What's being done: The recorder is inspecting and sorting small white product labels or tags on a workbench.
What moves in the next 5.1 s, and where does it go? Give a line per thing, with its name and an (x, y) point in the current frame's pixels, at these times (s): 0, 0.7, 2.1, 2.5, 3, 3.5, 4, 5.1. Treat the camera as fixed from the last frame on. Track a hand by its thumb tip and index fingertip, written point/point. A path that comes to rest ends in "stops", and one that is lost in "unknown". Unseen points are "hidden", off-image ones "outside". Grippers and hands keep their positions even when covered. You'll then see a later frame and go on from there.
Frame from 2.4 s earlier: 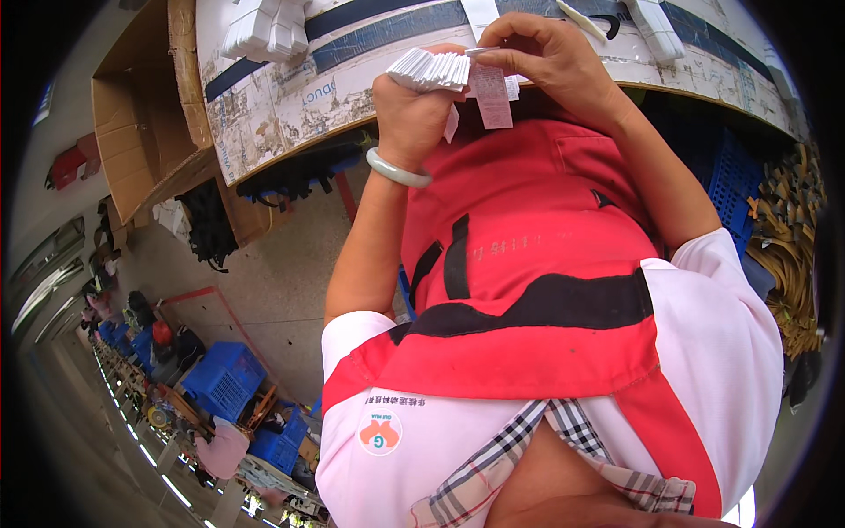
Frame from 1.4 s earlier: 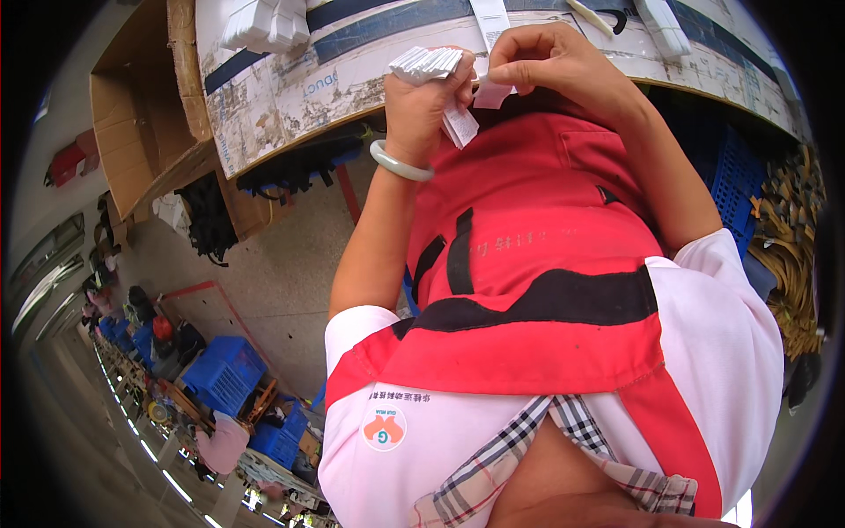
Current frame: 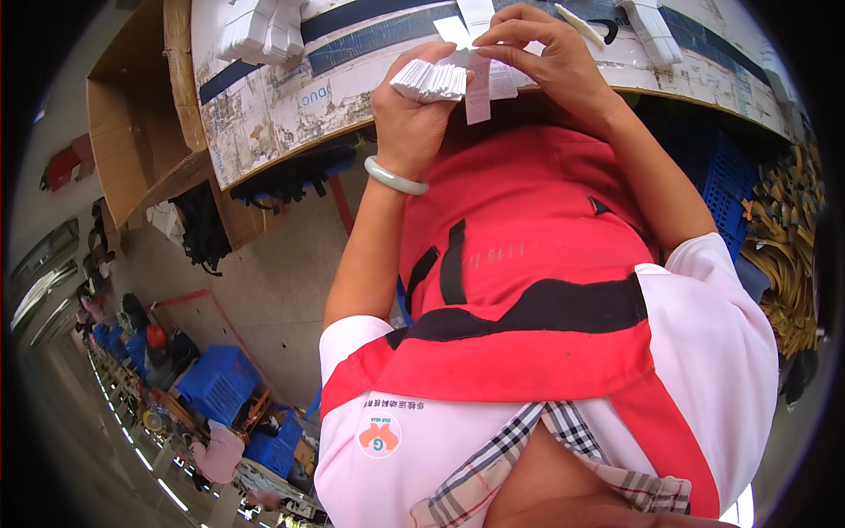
bundle of white labels: (432, 82) (431, 84) (430, 82) (431, 83) (447, 110) (428, 74) (426, 79) (447, 116)
white printed label: hidden hidden hidden hidden (492, 59) (466, 78) (472, 82) hidden
left hand: (464, 79)/(457, 59) (462, 87)/(462, 68) (460, 83)/(459, 64) (466, 87)/(465, 72) (473, 88)/(476, 81) (462, 75)/(456, 57) (458, 81)/(457, 62) (467, 96)/(471, 90)
right hand: (488, 53)/(485, 43) (487, 72)/(482, 65) (490, 67)/(482, 57) (487, 70)/(481, 66) (481, 39)/(479, 34) (484, 46)/(480, 38) (487, 66)/(481, 59) (451, 18)/(452, 10)

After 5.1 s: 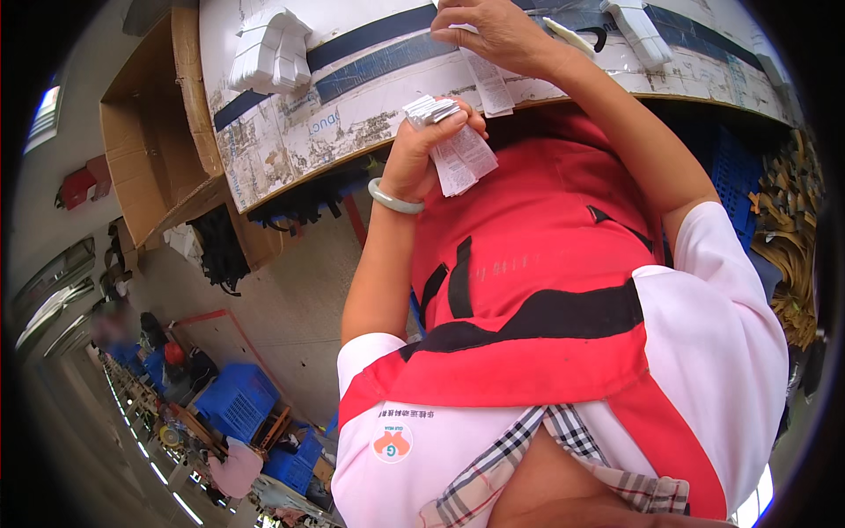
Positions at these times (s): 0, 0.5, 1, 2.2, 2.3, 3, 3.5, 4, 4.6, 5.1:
bundle of white labels: (446, 136) (435, 132) (418, 97) (438, 139) (452, 144) (460, 152) (459, 157) (451, 167) (430, 143) (429, 125)
white printed label: (486, 73) (486, 60) (475, 95) (478, 169) (470, 153) (473, 163) (467, 165) hidden hidden hidden
left hand: (464, 116)/(468, 109) (447, 108)/(451, 101) (457, 88)/(444, 68) (427, 94)/(459, 97) (408, 96)/(466, 98) (418, 108)/(473, 104) (417, 113)/(481, 121) (475, 153)/(479, 150) (462, 154)/(465, 142) (454, 106)/(455, 97)
right hand: (444, 39)/(444, 31) (479, 28)/(476, 17) (482, 61)/(476, 51) (472, 121)/(472, 120) (463, 111)/(462, 110) (463, 122)/(461, 110) (464, 125)/(467, 116) (474, 159)/(449, 123) (456, 150)/(409, 101) (491, 44)/(485, 33)

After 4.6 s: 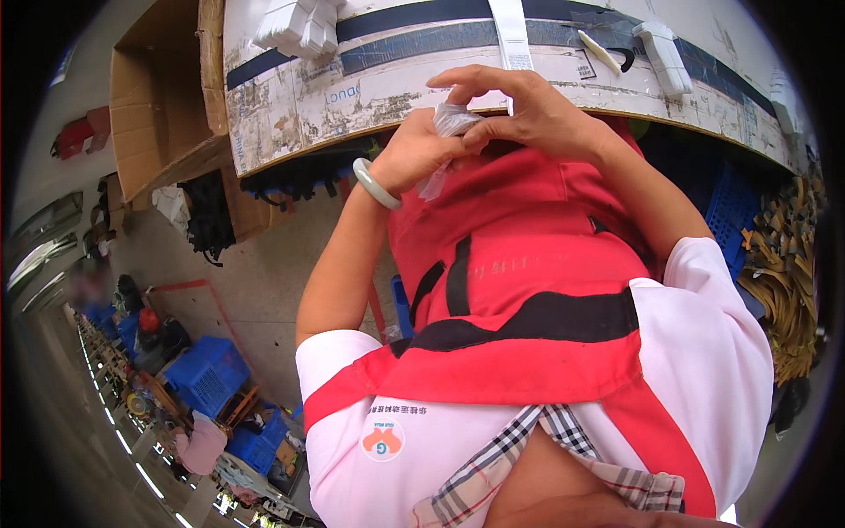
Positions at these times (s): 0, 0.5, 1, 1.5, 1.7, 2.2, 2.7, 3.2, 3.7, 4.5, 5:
bundle of white labels: (452, 129) (453, 113) (453, 92) (445, 98) (448, 99) (469, 130) (460, 126) (448, 88) (449, 93) (450, 98) (470, 127)
white printed label: hidden (521, 63) (497, 104) (494, 103) (498, 120) (480, 151) hidden hidden hidden hidden hidden
white printed label: hidden hidden hidden hidden hidden hidden hidden (514, 84) (494, 105) (499, 116) (480, 145)
left hand: (481, 146)/(484, 135) (481, 98)/(482, 89) (480, 105)/(481, 80) (482, 96)/(479, 84) (483, 101)/(482, 95) (489, 107)/(496, 108) (484, 109)/(483, 105) (482, 90)/(476, 69) (480, 101)/(480, 81) (485, 103)/(484, 93) (489, 106)/(496, 99)
right hand: (478, 140)/(440, 84) (523, 46)/(519, 35) (506, 81)/(502, 70) (505, 91)/(500, 84) (507, 98)/(506, 97) (497, 96)/(491, 92) (585, 42)/(587, 30) (517, 60)/(511, 52) (506, 88)/(501, 80) (509, 97)/(506, 95) (500, 78)/(495, 74)

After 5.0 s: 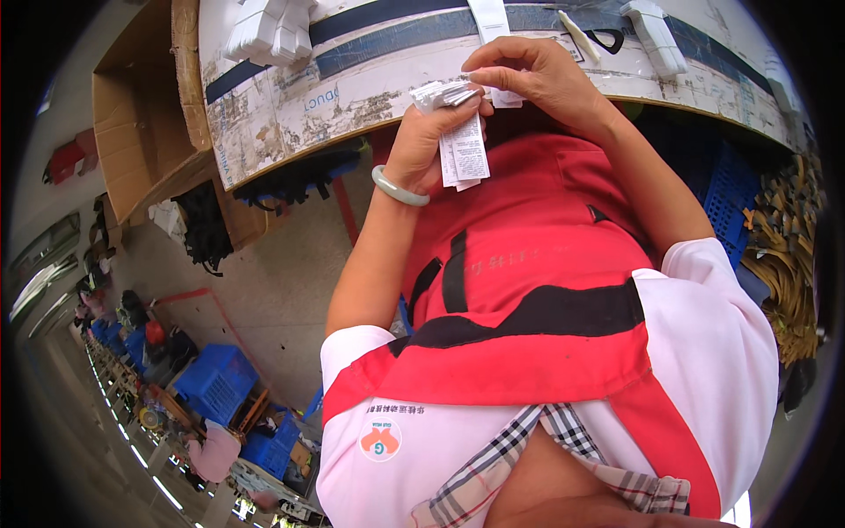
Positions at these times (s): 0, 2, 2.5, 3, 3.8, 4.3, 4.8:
bundle of white labels: (454, 124) (428, 93) (443, 119) (453, 116) (439, 80) (424, 90) (426, 95)
white printed label: hidden (477, 96) (478, 132) hidden hidden hidden hidden
white printed label: hidden hidden hidden (507, 60) (486, 88) (478, 101) (489, 113)
left hand: (472, 101)/(479, 92) (459, 102)/(459, 77) (458, 84)/(466, 85) (480, 99)/(477, 92) (472, 76)/(461, 52) (468, 85)/(462, 71) (461, 87)/(459, 80)
right hand: (482, 71)/(477, 66) (486, 79)/(481, 75) (480, 103)/(482, 105) (500, 28)/(506, 27) (496, 47)/(501, 43) (489, 72)/(479, 64) (489, 95)/(490, 94)

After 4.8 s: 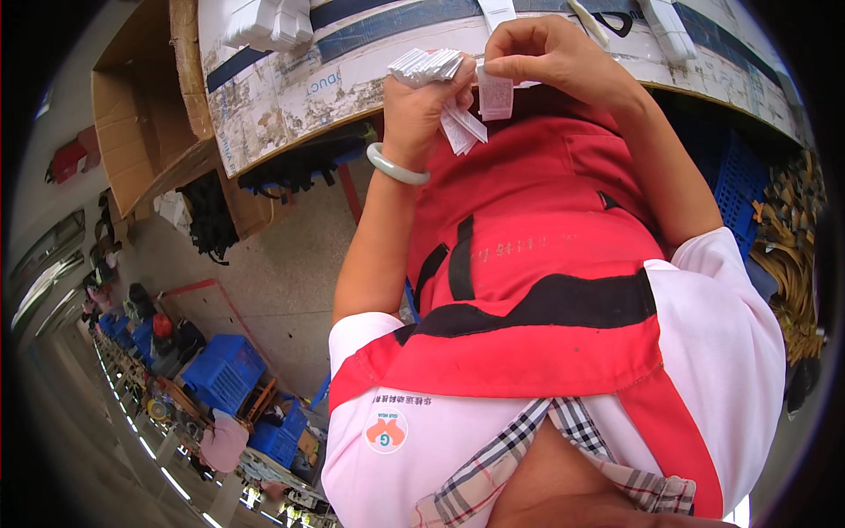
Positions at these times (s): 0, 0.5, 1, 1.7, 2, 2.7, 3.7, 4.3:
bundle of white labels: (430, 75) (454, 99) (440, 63) (437, 61) (428, 67) (430, 69) (452, 96) (426, 89)
white printed label: hidden (509, 43) (508, 41) (484, 84) (477, 74) (480, 76) hidden hidden
left hand: (466, 67)/(464, 60) (478, 83)/(479, 75) (479, 60)/(472, 48) (471, 70)/(467, 45) (473, 62)/(467, 49) (472, 64)/(466, 55) (480, 105)/(485, 97) (441, 115)/(446, 112)
right hand: (495, 74)/(495, 73) (499, 13)/(503, 6) (503, 16)/(508, 10) (501, 36)/(501, 32) (493, 53)/(486, 45) (491, 56)/(485, 47) (477, 127)/(411, 49) (455, 111)/(376, 62)

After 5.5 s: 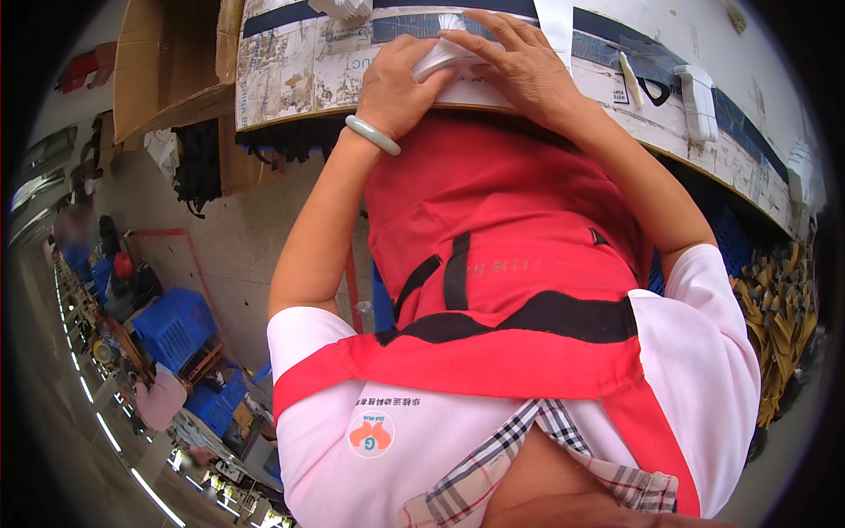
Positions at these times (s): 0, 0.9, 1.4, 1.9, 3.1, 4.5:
bundle of white labels: (448, 55) (456, 59) (459, 66) stops
right hand: (479, 63)/(450, 32) (481, 28)/outside (508, 16)/outside (494, 18)/outside (513, 10)/outside (453, 25)/outside

